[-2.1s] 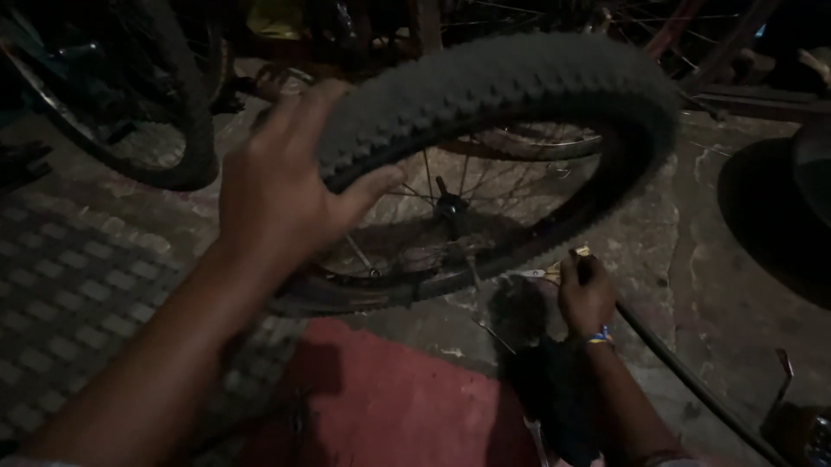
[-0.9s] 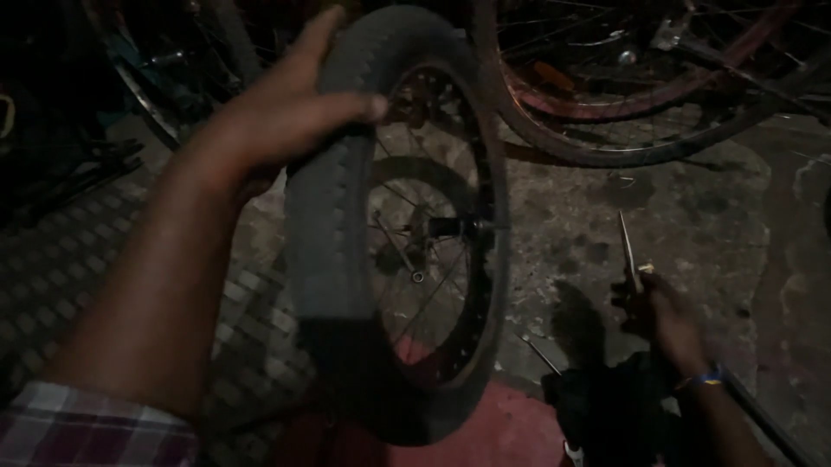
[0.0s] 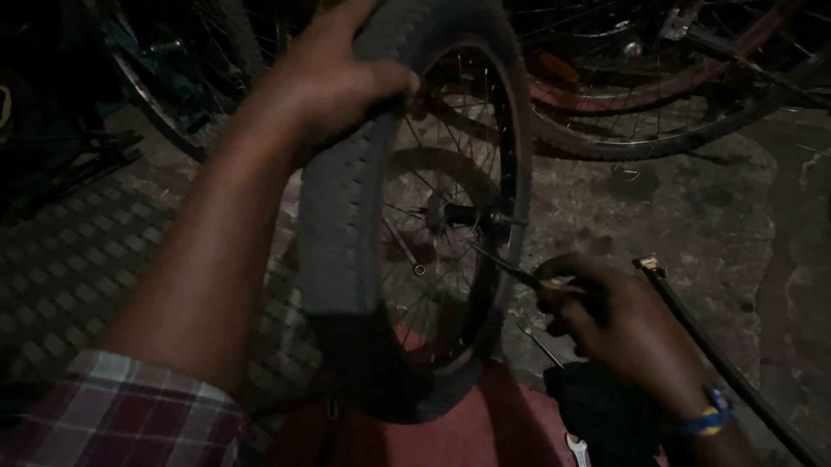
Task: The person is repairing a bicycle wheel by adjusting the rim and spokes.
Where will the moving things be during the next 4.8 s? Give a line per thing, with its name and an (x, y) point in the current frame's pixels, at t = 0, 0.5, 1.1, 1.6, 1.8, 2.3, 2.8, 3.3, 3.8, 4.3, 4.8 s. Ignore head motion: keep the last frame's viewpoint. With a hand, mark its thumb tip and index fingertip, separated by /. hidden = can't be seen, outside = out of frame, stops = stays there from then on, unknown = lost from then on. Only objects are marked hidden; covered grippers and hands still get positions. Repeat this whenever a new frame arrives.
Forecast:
bicycle wheel with knobby tire: (426, 210) (419, 213) (414, 210) (411, 208) (411, 207) (414, 209) (430, 237) (574, 257) (576, 210) stops
yellow-handled scissors: (532, 278) (479, 258) (448, 257) (453, 254) (451, 253) (455, 254) (614, 210) (696, 149) (790, 80) (798, 73) (782, 82)
left hand: (409, 86)/outside (405, 87)/outside (401, 90)/outside (385, 92)/outside (389, 93)/outside (393, 90)/outside (443, 103)/(385, 15) (442, 68)/(441, 65) (497, 238)/(494, 234) (507, 230)/(504, 236) (518, 226)/(514, 229)
right hand: (558, 301)/(547, 270) (491, 285)/(482, 252) (464, 285)/(456, 267) (473, 289)/(467, 258) (470, 285)/(463, 256) (477, 291)/(472, 264) (618, 254)/(614, 222) (612, 205)/(669, 100) (790, 135)/(825, 25) (759, 133)/(770, 68) (761, 137)/(771, 93)

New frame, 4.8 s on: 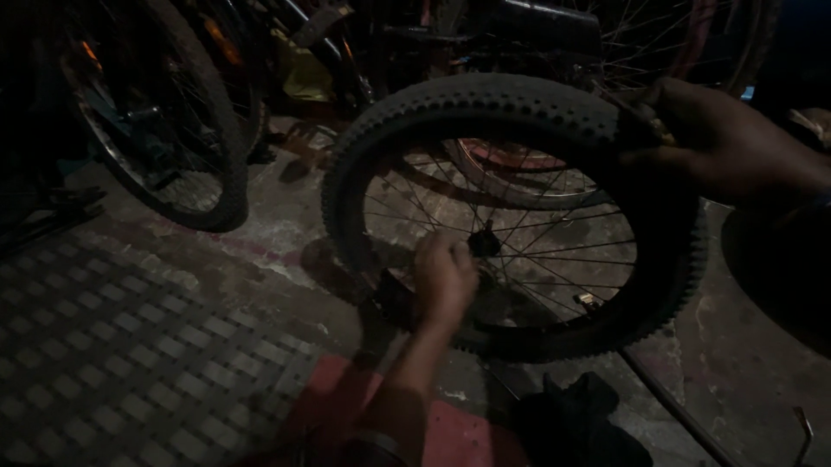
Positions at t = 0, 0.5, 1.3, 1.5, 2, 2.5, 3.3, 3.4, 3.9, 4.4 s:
bicycle wheel with knobby tire: (509, 223) (503, 226) (495, 232) (494, 227) (497, 231) (501, 227) (476, 227) (470, 231) (481, 216) (461, 228)
yellow-handled scissors: (647, 119) (633, 117) (609, 127) (607, 118) (601, 123) (607, 120) (647, 109) (631, 140) (558, 322) (531, 390)
left hand: (463, 245)/(460, 248) (443, 244)/(443, 235) (446, 244)/(447, 248) (441, 246)/(448, 242) (495, 284)/(480, 261) (470, 314)/(487, 295) (387, 154)/(347, 117) (396, 163)/(348, 121) (417, 179)/(367, 121) (409, 188)/(359, 132)
right hand: (638, 162)/(641, 128) (616, 165)/(620, 112) (594, 175)/(593, 109) (587, 168)/(586, 97) (581, 169)/(581, 100) (579, 162)/(586, 98) (630, 154)/(629, 93) (628, 179)/(649, 127) (553, 346)/(556, 329) (553, 206)/(527, 203)

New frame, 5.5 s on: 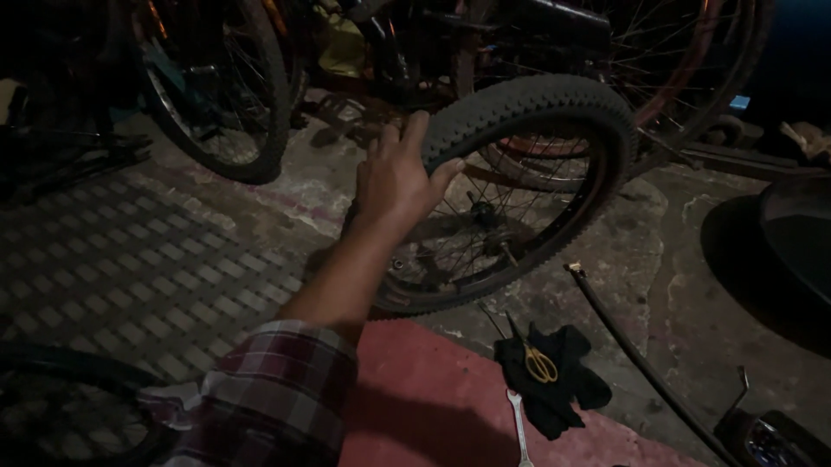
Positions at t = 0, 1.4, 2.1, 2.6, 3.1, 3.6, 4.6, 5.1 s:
bicycle wheel with knobby tire: (488, 198) (489, 196) (394, 199) (369, 261) (426, 246) stops
left hand: (456, 167)/(420, 112) (465, 149)/(424, 96) (315, 161)/(268, 155) (278, 296)/(271, 292) outside (429, 444)/(401, 385) unknown

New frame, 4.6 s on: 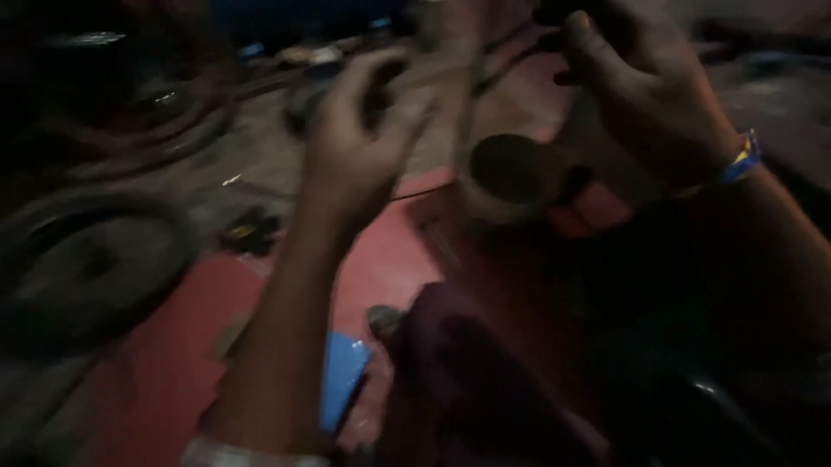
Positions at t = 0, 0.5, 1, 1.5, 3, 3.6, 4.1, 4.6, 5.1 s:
left hand: (418, 89)/(397, 41) outside outside outside outside outside outside outside outside
right hand: (564, 23)/(533, 3) outside outside unknown

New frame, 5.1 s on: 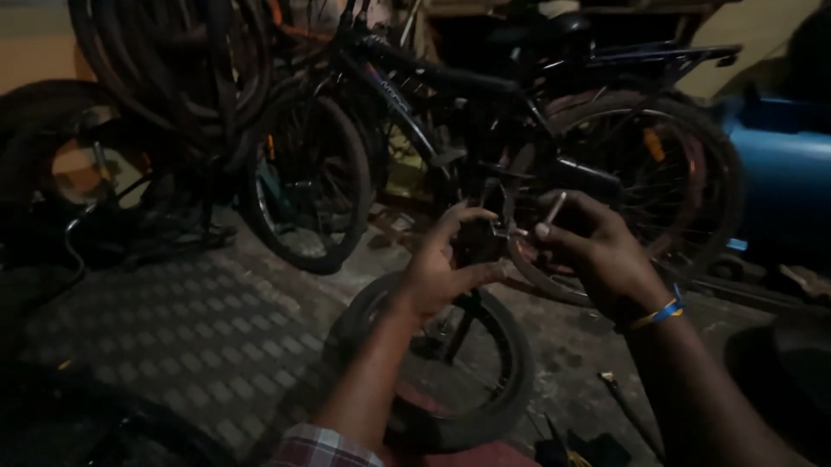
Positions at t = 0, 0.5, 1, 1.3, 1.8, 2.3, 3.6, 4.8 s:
bicycle wheel with knobby tire: (439, 359) (439, 359) (439, 359) (439, 359) (439, 359) (439, 359) (484, 120) (412, 187)
long-handled freewheel clamp tool with L-shaped screw: (487, 240) (465, 236) (472, 237) (476, 242) (474, 238) (484, 255) (570, 236) (628, 155)
left hand: (504, 270)/(495, 219) (473, 257)/(473, 219) (476, 259)/(479, 223) (482, 266)/(484, 228) (481, 266)/(481, 226) (455, 233)/(448, 212) (355, 167)/(299, 141) (432, 205)/(416, 208)
right hand: (538, 231)/(536, 206) (539, 231)/(502, 250) (527, 245)/(512, 246) (524, 243)/(530, 226) (541, 229)/(509, 259) (476, 268)/(482, 256) (552, 235)/(558, 233) (591, 172)/(594, 160)

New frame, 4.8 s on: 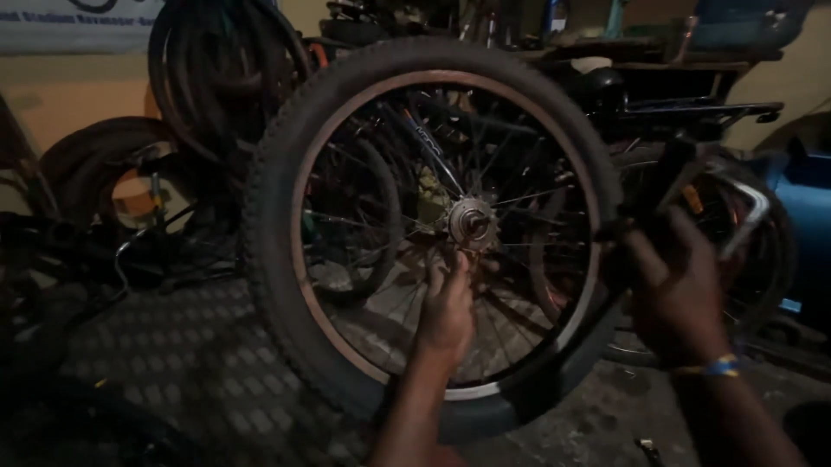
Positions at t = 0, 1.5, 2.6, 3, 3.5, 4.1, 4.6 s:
bicycle wheel with knobby tire: (441, 236) (417, 240) (443, 245) (433, 243) (426, 245) (403, 243) (429, 244)
long-handled freewheel clamp tool with L-shaped screw: (662, 214) (541, 315) (545, 314) (542, 314) (535, 311) (528, 308) (542, 311)
left hand: (461, 254)/(444, 255) (556, 325)/(556, 307) (551, 323)/(550, 294) (551, 318)/(535, 290) (546, 309)/(529, 285) (537, 306)/(519, 279) (550, 316)/(523, 288)
right hand: (623, 230)/(626, 217) (546, 337)/(554, 303) (550, 326)/(558, 310) (545, 325)/(552, 288) (583, 362)/(593, 280) (575, 361)/(579, 290) (594, 313)/(587, 290)

